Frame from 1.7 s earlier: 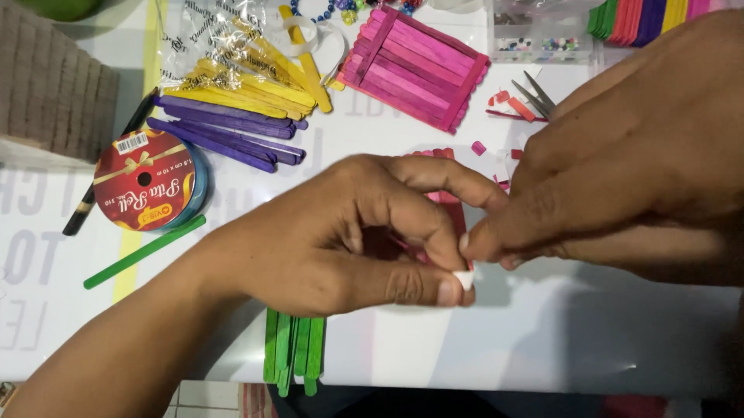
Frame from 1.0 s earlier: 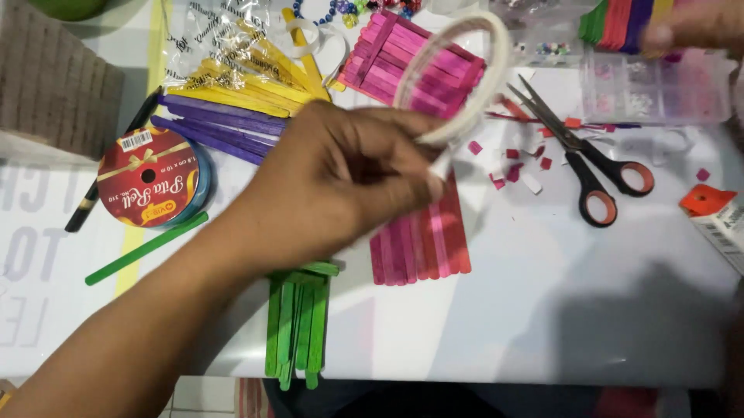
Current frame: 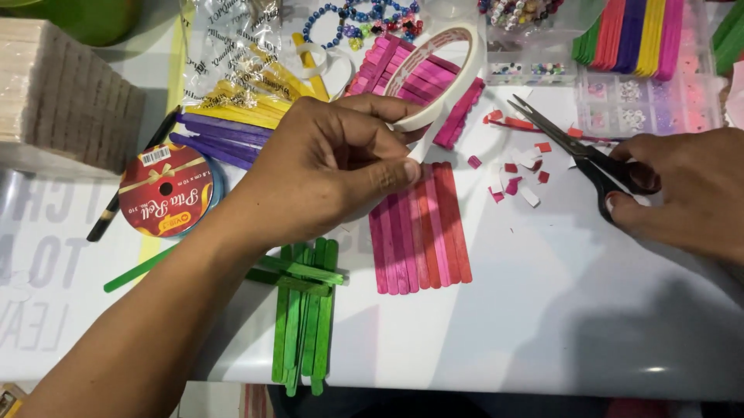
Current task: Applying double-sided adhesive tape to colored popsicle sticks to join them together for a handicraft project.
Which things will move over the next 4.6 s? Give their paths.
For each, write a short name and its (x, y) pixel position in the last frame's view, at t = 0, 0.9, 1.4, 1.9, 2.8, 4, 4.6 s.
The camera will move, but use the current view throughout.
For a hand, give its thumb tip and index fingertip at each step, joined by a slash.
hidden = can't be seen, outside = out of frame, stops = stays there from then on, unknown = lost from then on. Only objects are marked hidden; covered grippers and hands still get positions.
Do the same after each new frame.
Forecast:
white double-sided tape roll: (434, 79) (420, 60) (410, 54) (413, 50) (425, 98) (463, 135) (438, 73)
black-handled scissors: (585, 154) (639, 171) hidden (514, 233) (492, 195) (560, 133) (631, 95)
left hand: (421, 170)/(419, 176) (412, 142)/(401, 156) (407, 130)/(399, 140) (387, 110)/(395, 133) (420, 141)/(415, 131) (454, 189)/(462, 184) (423, 151)/(437, 119)
right hand: (612, 199)/(618, 164) (655, 238)/(624, 183) (726, 237)/(554, 229) (558, 307)/(496, 256) (548, 284)/(478, 224) (471, 182)/(520, 142) (593, 132)/(610, 87)

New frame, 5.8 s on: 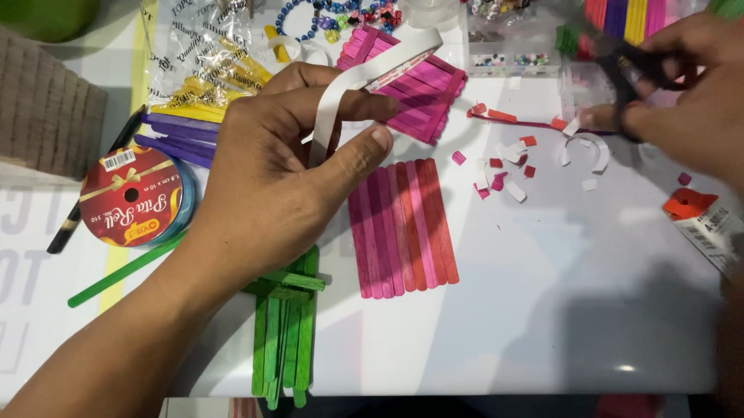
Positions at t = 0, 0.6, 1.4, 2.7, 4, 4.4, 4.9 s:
white double-sided tape roll: (395, 60) (484, 170) (502, 151) (425, 64) (427, 117) (428, 132) (411, 161)
black-handled scissors: (616, 64) (557, 112) (567, 111) (595, 206) (501, 231) (506, 234) (537, 225)
red popsicle stick: hidden hidden hidden (346, 221) (351, 246) (351, 251) (343, 250)
left hand: (385, 134)/(394, 111) (431, 239)/(479, 219) (431, 202)/(446, 214) (399, 186)/(393, 186) (410, 211)/(405, 201) (411, 218)/(379, 226) (409, 215)/(400, 212)
right hand: (587, 107)/(645, 51) (508, 172)/(554, 87) (554, 145)/(592, 77) (597, 296)/(572, 200) (511, 311)/(511, 254) (511, 311)/(524, 255) (587, 313)/(530, 237)

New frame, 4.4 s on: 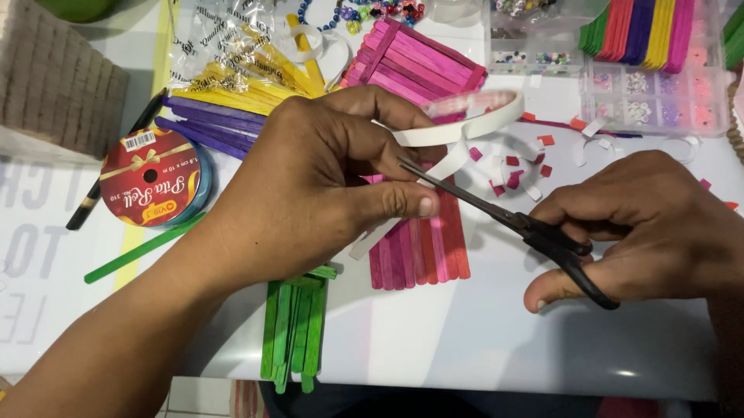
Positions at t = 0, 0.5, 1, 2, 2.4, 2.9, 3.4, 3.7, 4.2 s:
white double-sided tape roll: (463, 118) (443, 147) (440, 126) (487, 190) (595, 143) (610, 132) stops
black-handled scissors: (529, 228) (556, 222) (608, 139) (596, 121) stops
red popsicle stick: (378, 235) (370, 234) (371, 219) (418, 256) (395, 186) (485, 249) (509, 196) (523, 214) (506, 222)
left hand: (439, 204)/(406, 212) (437, 201)/(428, 198) (430, 184)/(420, 167) (472, 246)/(470, 230) (433, 154)/(432, 152) (484, 265)/(517, 175) (475, 213)/(482, 219) (485, 224)/(490, 236) (480, 226)/(496, 238)
right hand: (528, 306)/(544, 251) (602, 314)/(546, 235) (601, 231)/(645, 142) (522, 246)/(531, 209) (578, 199)/(586, 153) (502, 243)/(504, 237) (554, 190)/(558, 181) (504, 225)/(511, 206) (542, 214)/(528, 194)

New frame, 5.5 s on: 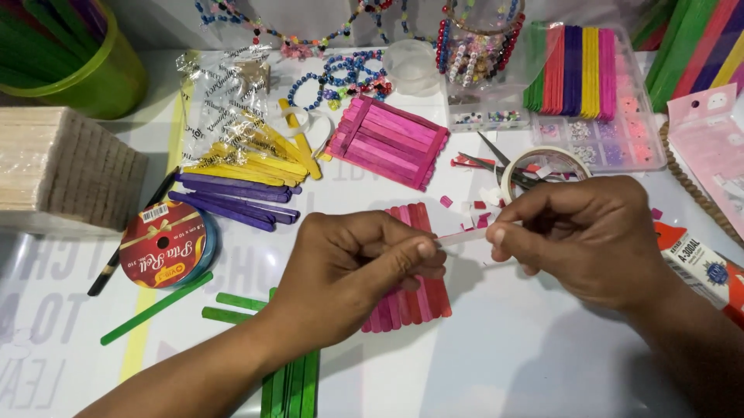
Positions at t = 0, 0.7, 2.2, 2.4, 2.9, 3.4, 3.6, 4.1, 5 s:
red popsicle stick: (462, 237) (466, 239) (464, 303) (458, 284) (438, 273) (427, 296) (464, 308) (457, 292) (461, 300)
left hand: (429, 248)/(435, 260) (426, 260)/(429, 270) (444, 312)/(454, 299) (443, 296)/(443, 296) (435, 280)/(433, 281) (451, 302)/(449, 306) (458, 316)/(452, 310) (450, 298)/(454, 303) (453, 299)/(462, 307)
right hand: (492, 232)/(497, 229) (500, 230)/(498, 222) (486, 295)/(479, 281) (499, 283)/(473, 264) (488, 282)/(476, 278) (461, 303)/(465, 299) (462, 308)/(484, 306) (482, 288)/(471, 294) (478, 300)/(468, 305)

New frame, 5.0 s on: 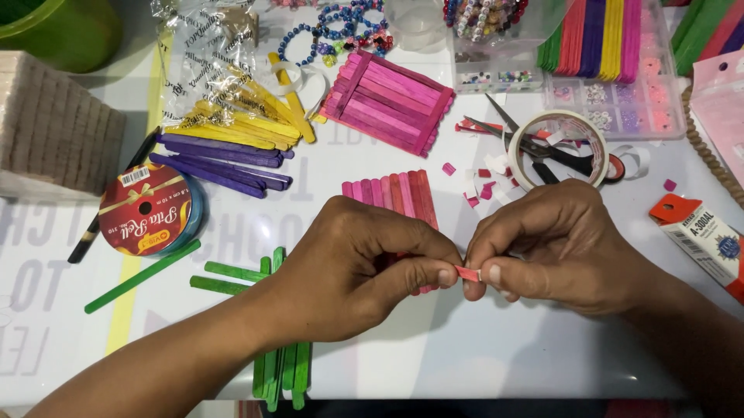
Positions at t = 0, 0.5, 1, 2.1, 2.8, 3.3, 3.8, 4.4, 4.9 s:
red popsicle stick: (463, 272) (463, 284) (482, 228) (491, 207) (445, 164) (425, 122) (467, 181) (466, 196) (474, 209)
white tape backing strip: hidden hidden hidden hidden (565, 143) (577, 126) (580, 120) stops
left hand: (455, 271)/(464, 280) (453, 267)/(464, 261) (455, 264)/(472, 248) (450, 248)/(463, 250) (391, 182)/(395, 187) (369, 148)/(374, 152) (408, 203)/(405, 185) (389, 236)/(410, 209) (396, 250)/(434, 199)
right hand: (481, 272)/(469, 277) (474, 286)/(474, 290) (470, 268)/(474, 272) (452, 251)/(464, 245) (627, 146)/(633, 150) (572, 154)/(580, 167) (535, 167)/(518, 169) (518, 197)/(510, 167) (522, 202)/(531, 196)

